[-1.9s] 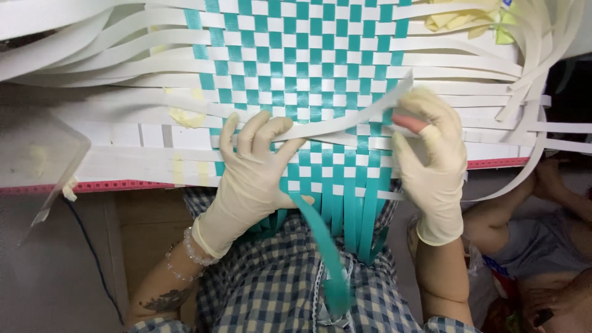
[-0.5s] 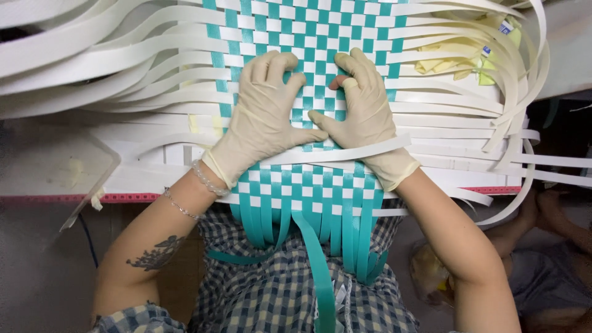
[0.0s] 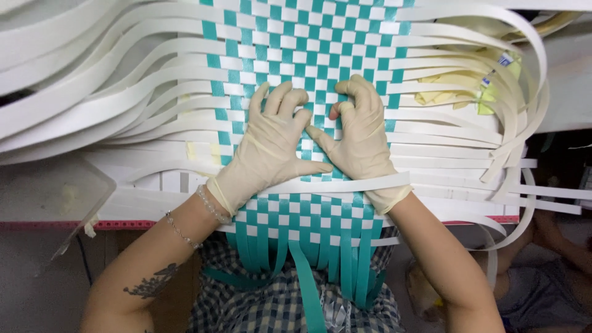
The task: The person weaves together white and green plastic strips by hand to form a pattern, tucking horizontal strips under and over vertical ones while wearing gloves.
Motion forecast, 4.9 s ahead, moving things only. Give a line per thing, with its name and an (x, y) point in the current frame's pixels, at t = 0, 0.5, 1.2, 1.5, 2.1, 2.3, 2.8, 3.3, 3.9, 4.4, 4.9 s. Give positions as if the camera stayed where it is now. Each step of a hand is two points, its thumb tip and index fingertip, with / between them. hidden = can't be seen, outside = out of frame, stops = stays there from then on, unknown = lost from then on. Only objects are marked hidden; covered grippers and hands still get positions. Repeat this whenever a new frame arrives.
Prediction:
left hand: (334, 172)/(303, 115) (334, 170)/(309, 120) (336, 167)/(321, 94) (336, 166)/(322, 97) (339, 167)/(319, 84) (343, 160)/(314, 88) (346, 160)/(315, 102) (350, 153)/(323, 80) (347, 153)/(319, 88) (298, 134)/(235, 60) (206, 99)/(217, 98)
right hand: (308, 120)/(337, 115) (336, 122)/(364, 106) (403, 107)/(406, 112) (371, 119)/(389, 100) (388, 95)/(394, 102) (380, 104)/(389, 100) (363, 97)/(371, 102) (370, 97)/(371, 96) (367, 88)/(368, 85) (373, 94)/(371, 91) (361, 96)/(365, 90)

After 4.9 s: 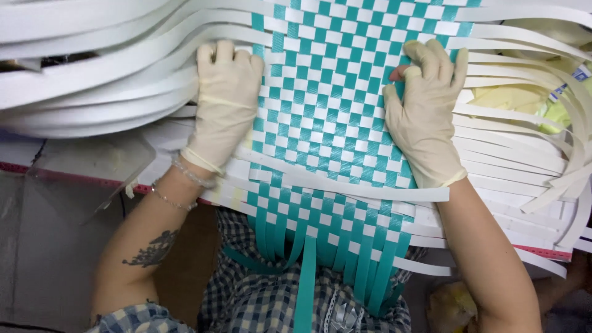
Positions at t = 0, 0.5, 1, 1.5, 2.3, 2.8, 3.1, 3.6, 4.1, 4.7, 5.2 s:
left hand: (237, 76)/(247, 76) (238, 81)/(246, 82) (298, 97)/(277, 76) (303, 96)/(293, 66) (325, 96)/(290, 55) (327, 95)/(297, 54) (325, 96)/(295, 56) (327, 98)/(296, 52) (326, 98)/(290, 62) (355, 115)/(335, 71) (360, 114)/(340, 57)
right hand: (393, 88)/(398, 82) (387, 85)/(397, 80) (372, 91)/(386, 73) (375, 90)/(388, 71) (376, 94)/(396, 71) (433, 85)/(428, 72) (454, 81)/(442, 78) (447, 80)/(448, 75) (407, 90)/(414, 86) (386, 82)/(392, 75) (382, 82)/(389, 67)

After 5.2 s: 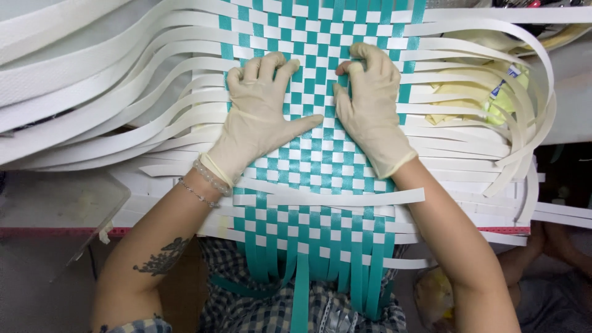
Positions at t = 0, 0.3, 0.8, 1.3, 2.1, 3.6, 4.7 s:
left hand: (322, 121)/(296, 69) (326, 122)/(295, 69) (325, 118)/(292, 72) (328, 112)/(298, 58) (333, 104)/(291, 66) (321, 94)/(275, 50) (325, 89)/(282, 44)
right hand: (338, 89)/(342, 75) (339, 79)/(343, 74) (338, 78)/(343, 72) (338, 79)/(338, 62) (337, 76)/(335, 60) (337, 63)/(346, 58) (317, 58)/(321, 49)

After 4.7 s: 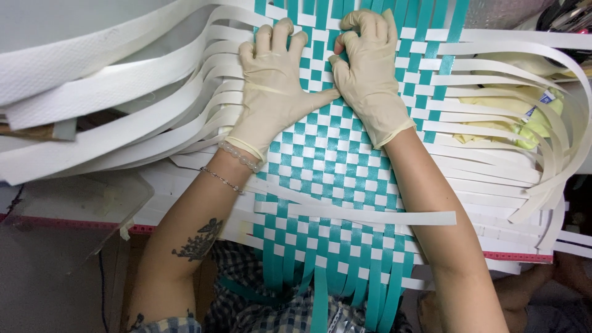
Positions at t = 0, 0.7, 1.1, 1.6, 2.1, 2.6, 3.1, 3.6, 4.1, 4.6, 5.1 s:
left hand: (342, 89)/(303, 42) (346, 91)/(304, 29) (346, 77)/(307, 28) (347, 76)/(305, 34) (345, 76)/(304, 34) (345, 82)/(316, 7) (344, 77)/(317, 21) (350, 76)/(319, 13) (352, 76)/(321, 13) (351, 78)/(333, 21) (356, 80)/(335, 22)
right hand: (336, 58)/(340, 50) (368, 56)/(371, 44) (366, 41)/(373, 40) (373, 41)/(377, 40) (372, 45)/(369, 37) (363, 38)/(362, 31) (370, 39)/(365, 33) (385, 61)/(423, 35) (389, 60)/(419, 35) (389, 62)/(417, 44) (418, 85)/(456, 45)

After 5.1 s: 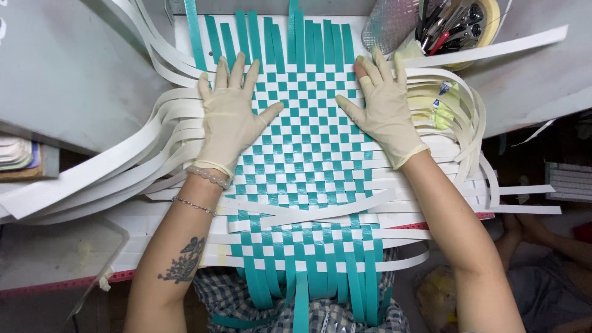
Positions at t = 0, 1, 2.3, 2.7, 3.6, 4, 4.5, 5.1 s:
green plastic strip: (367, 162) (367, 162) (370, 152) (376, 157) stops
green plastic strip: (357, 162) (357, 162) (357, 162) (357, 162) (357, 162) (366, 156) stops
right hand: (335, 97)/(355, 62) (364, 135)/(371, 129) (365, 54)/(370, 33) (363, 53)/(367, 52) (371, 26)/(376, 15) (352, 46)/(368, 29) (356, 38)/(364, 37) (357, 15)/(362, 14)

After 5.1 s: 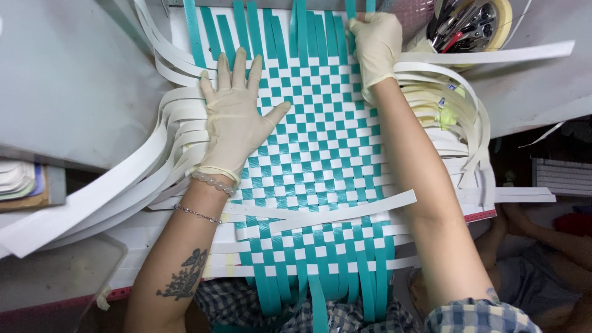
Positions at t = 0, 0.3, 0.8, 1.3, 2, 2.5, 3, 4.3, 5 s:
right hand: (351, 18)/(355, 16) (356, 30)/(359, 35) (333, 55)/(348, 64) (337, 29)/(350, 38) (341, 37)/(345, 39) (341, 19)/(349, 20) (329, 39)/(341, 47) (328, 32)/(349, 42) outside

